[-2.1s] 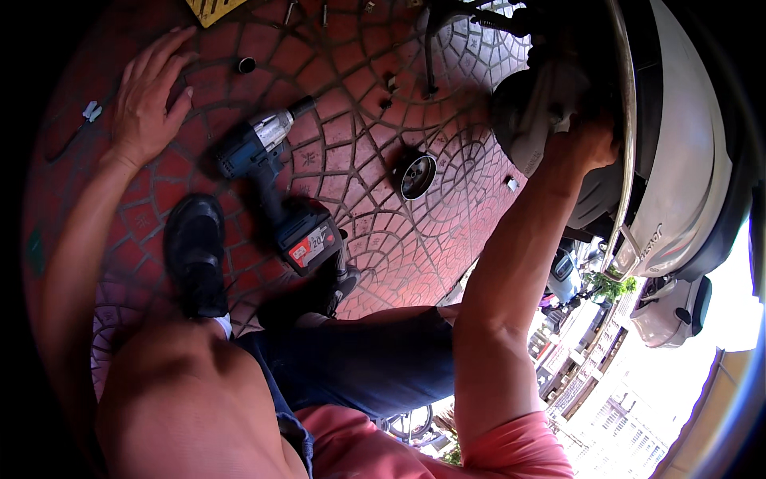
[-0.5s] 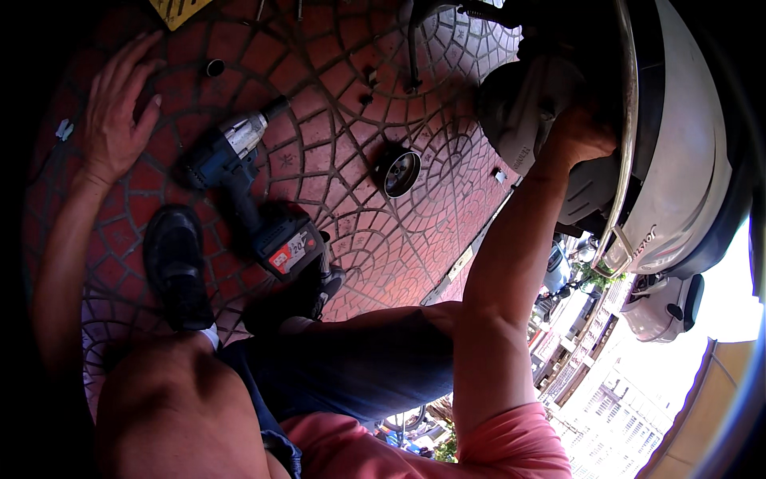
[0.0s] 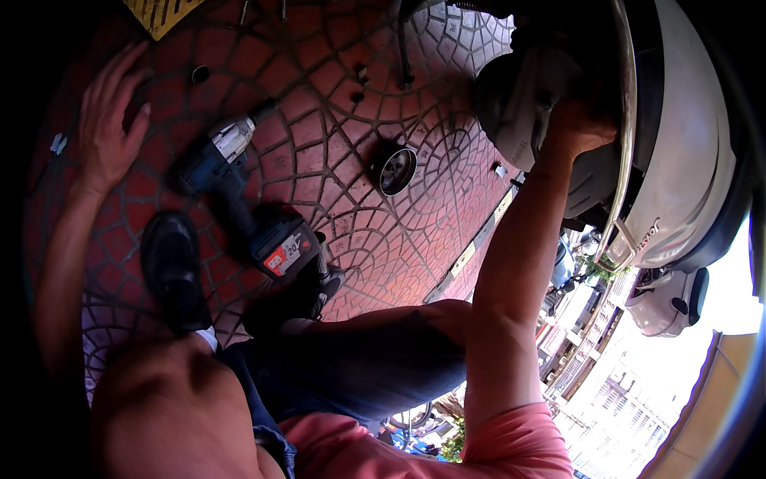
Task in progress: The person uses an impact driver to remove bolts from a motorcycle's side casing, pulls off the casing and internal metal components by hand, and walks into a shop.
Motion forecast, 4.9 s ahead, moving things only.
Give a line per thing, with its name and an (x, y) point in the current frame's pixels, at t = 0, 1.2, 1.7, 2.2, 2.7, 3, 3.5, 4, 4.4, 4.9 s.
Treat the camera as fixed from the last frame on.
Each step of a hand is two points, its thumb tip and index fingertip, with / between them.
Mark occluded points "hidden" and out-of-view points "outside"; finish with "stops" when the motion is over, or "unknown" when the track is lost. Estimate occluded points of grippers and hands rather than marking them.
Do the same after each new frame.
long silver bolt: (244, 12) (244, 12) outside (450, 17) (514, 28) (508, 21) (511, 40) (511, 24) hidden hidden
left hand: (132, 100)/(143, 64) (145, 104)/(148, 76) (147, 106)/(150, 75) (141, 106)/(145, 76) stops
right hand: (596, 74)/(603, 82) (426, 18)/(430, 18) (251, 8)/(279, 9) (448, 27)/(442, 13) (506, 37)/(510, 30) (502, 24)/(502, 13) (520, 30)/(520, 25) (516, 30)/(511, 25) (525, 33)/(523, 28) (527, 33)/(529, 33)

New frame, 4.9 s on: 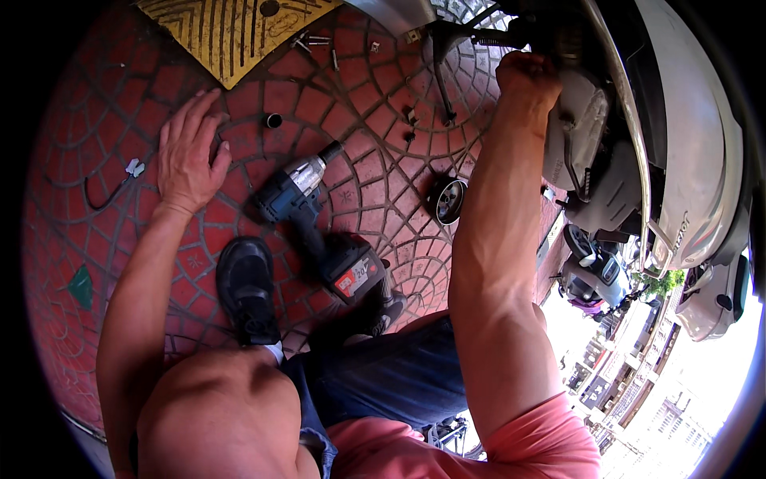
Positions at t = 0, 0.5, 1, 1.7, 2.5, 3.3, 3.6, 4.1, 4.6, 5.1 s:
long silver bolt: (335, 59) (335, 59) (335, 59) (335, 59) (338, 59) hidden hidden hidden hidden (472, 149)
small metal cable clip: (410, 115) (410, 115) (410, 115) (410, 115) (410, 115) (410, 115) (410, 115) (422, 121) (437, 127) (459, 136)
left hand: (218, 142)/(219, 116) (217, 141)/(221, 114) (216, 143)/(220, 116) (218, 144)/(222, 117) (221, 143)/(223, 117) (216, 141)/(218, 118) (215, 145)/(217, 122) (213, 143)/(217, 118) (415, 124)/(420, 131) (466, 145)/(458, 153)
right hand: (543, 57)/(545, 57) (554, 51)/(557, 48) (552, 64)/(544, 55) (551, 61)/(534, 53) (330, 68)/(350, 66) (517, 105)/(513, 102) (508, 114)/(507, 110) (413, 119)/(422, 113) (435, 140)/(441, 123) (472, 155)/(472, 142)

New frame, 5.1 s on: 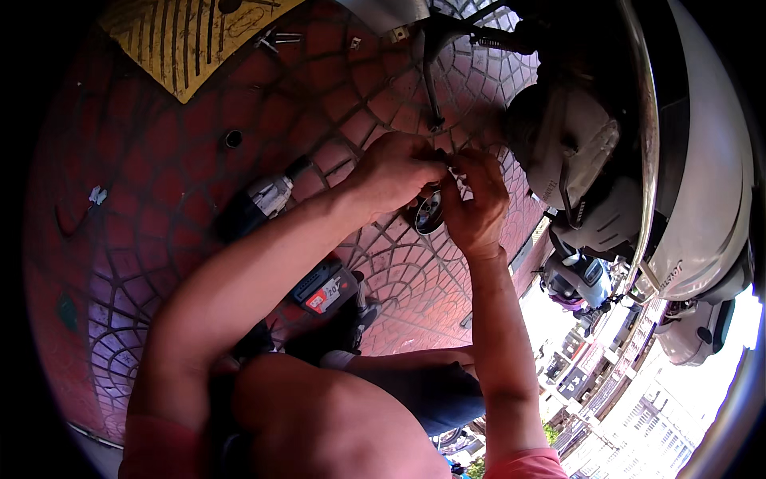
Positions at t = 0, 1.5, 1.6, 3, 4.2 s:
long silver bolt: (456, 176) (492, 241) (488, 240) hidden hidden
left hand: (450, 165)/(440, 171) (445, 169)/(434, 166) (439, 169)/(429, 163) (387, 169)/(380, 171) (466, 91)/(461, 88)
right hand: (456, 175)/(457, 162) (501, 252)/(493, 239) (496, 249)/(487, 237) (465, 133)/(461, 140) (439, 144)/(433, 145)

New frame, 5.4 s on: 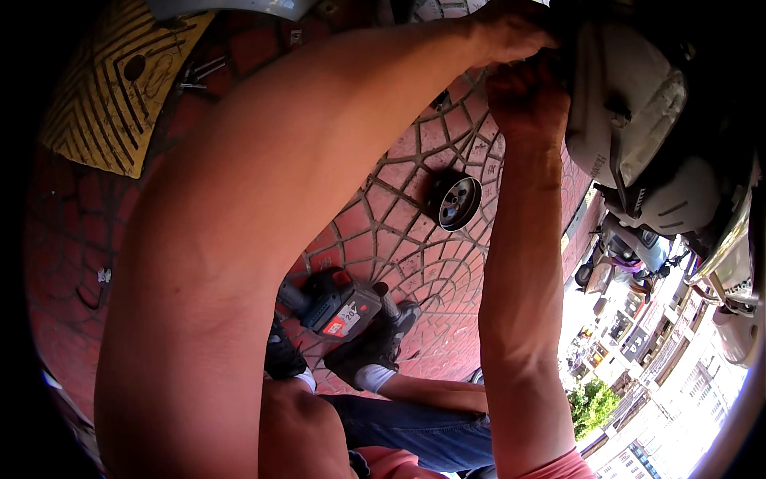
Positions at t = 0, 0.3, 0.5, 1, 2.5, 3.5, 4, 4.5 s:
left hand: (560, 37)/(560, 33) (540, 29)/(548, 21) (553, 53)/(556, 42) (559, 53)/(547, 38) (562, 67)/(561, 62) (553, 52)/(555, 50) (562, 59)/(563, 53) (559, 58)/(559, 56)
right hand: (546, 54)/(541, 56) (541, 49)/(540, 56) (549, 55)/(551, 65) (542, 52)/(545, 62) (566, 79)/(555, 68) (567, 79)/(548, 54) (562, 87)/(546, 62) (560, 85)/(548, 63)

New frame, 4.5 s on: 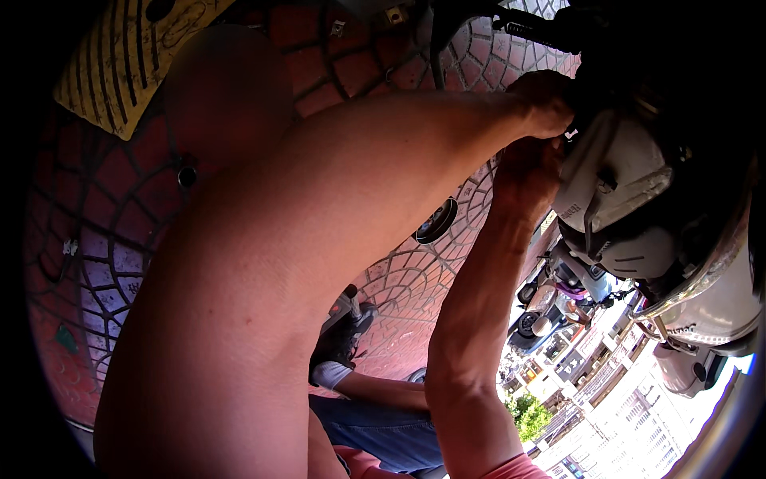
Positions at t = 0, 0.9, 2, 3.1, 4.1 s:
left hand: (563, 114)/(562, 111) (562, 112)/(568, 109) (533, 125)/(532, 124) (201, 39)/outside (212, 40)/(200, 28)
right hand: (558, 139)/(554, 118) (566, 137)/(558, 114) (536, 131)/(511, 104) (208, 40)/(217, 25) (427, 138)/(421, 136)

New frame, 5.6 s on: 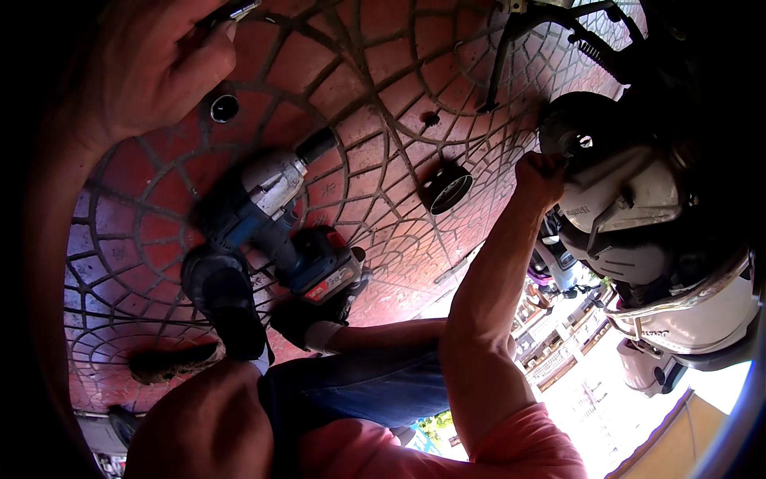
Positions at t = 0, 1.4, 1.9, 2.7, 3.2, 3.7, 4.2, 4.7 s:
bunch of silver bolts: (243, 10) outside (386, 59) (607, 363) (584, 335) (572, 369) (577, 375) (627, 387)
left hand: (225, 32)/(219, 11) outside outside (618, 378)/(614, 380) (590, 331)/(574, 329) (575, 370)/(559, 369) (582, 372)/(568, 376) (645, 379)/(626, 369)
right hand: (565, 163)/(563, 160) (561, 147)/(560, 146) (499, 158)/(501, 147) (543, 168)/(543, 158) (546, 170)/(547, 161) (537, 167)/(539, 157) (531, 158)/(524, 146) (596, 375)/(621, 341)

